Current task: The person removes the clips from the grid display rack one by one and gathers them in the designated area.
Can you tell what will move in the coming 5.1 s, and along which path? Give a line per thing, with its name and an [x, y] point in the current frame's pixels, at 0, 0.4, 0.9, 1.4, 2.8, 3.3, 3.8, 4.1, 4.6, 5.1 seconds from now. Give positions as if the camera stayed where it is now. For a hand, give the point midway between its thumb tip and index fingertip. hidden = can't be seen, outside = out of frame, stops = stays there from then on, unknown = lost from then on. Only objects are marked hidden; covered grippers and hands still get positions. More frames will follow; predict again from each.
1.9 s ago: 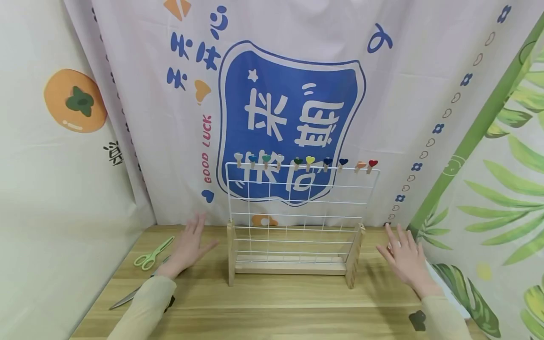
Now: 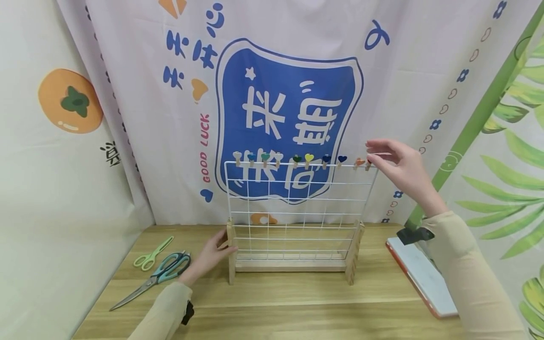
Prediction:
white heart clip: [237, 158] [237, 158] [237, 158] [237, 158] [238, 159] [238, 160] [238, 160] [238, 159] [240, 154] [253, 183]
right hand: [360, 150] [344, 144] [314, 143] [280, 147] [228, 158] [226, 158] [226, 156] [226, 154] [232, 149] [248, 177]

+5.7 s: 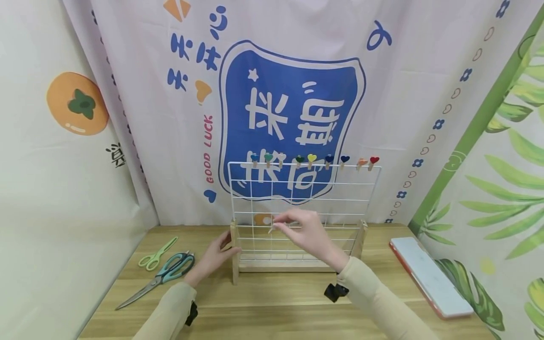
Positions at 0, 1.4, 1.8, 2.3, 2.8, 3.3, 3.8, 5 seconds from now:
white heart clip: [272, 228] [259, 299] stops
right hand: [266, 225] [252, 293] [251, 292] [250, 293] [254, 272] [253, 207] [257, 160] [245, 159]

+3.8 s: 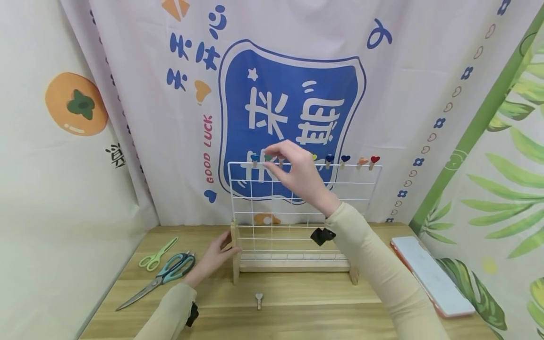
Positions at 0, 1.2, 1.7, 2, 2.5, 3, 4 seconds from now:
light blue heart clip: [255, 160] [254, 160] [253, 157] [257, 158] [268, 205] [273, 260] [270, 301]
right hand: [257, 160] [245, 159] [244, 154] [250, 157] [259, 206] [264, 257] [261, 292]

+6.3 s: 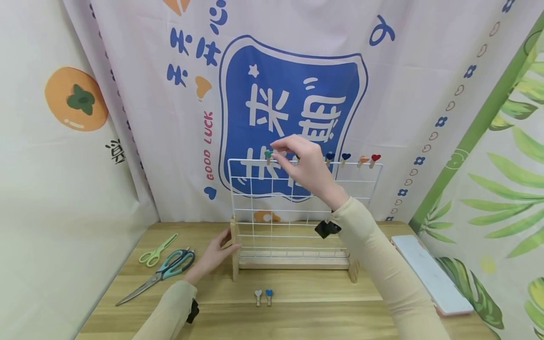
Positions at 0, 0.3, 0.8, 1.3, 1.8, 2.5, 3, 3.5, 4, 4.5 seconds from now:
teal heart clip: [268, 157] [268, 157] [269, 157] [268, 158] [270, 155] [273, 203] [281, 267] [282, 298] stops
right hand: [265, 153] [262, 150] [259, 154] [259, 157] [260, 152] [263, 204] [272, 267] [272, 291] stops

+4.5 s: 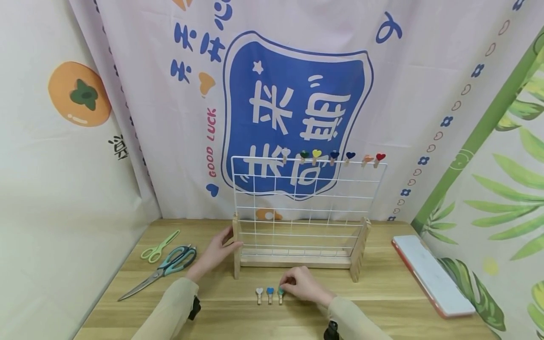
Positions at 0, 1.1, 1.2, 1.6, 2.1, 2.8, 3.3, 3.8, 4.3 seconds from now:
white heart clip: [285, 156] [285, 156] [285, 156] [285, 156] [285, 156] [285, 155] [285, 196] [289, 262] [292, 292]
right hand: [273, 286] [282, 159] [282, 153] [277, 151] [276, 155] [278, 153] [278, 194] [281, 261] [283, 287]

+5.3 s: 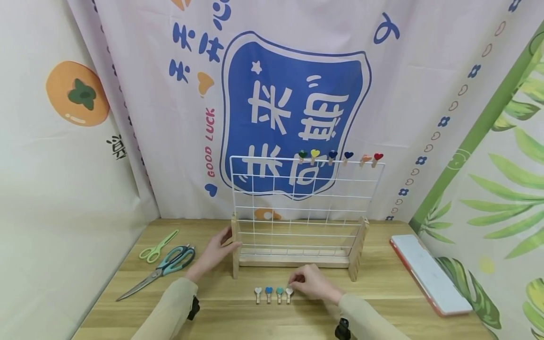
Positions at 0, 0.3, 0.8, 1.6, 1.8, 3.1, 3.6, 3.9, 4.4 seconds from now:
dark green heart clip: [302, 155] [302, 155] [302, 155] [302, 156] [302, 156] [305, 158] [305, 212] [305, 247] [303, 279]
right hand: [282, 284] [285, 263] [298, 181] [294, 154] [294, 155] [299, 158] [299, 210] [297, 244] [294, 276]

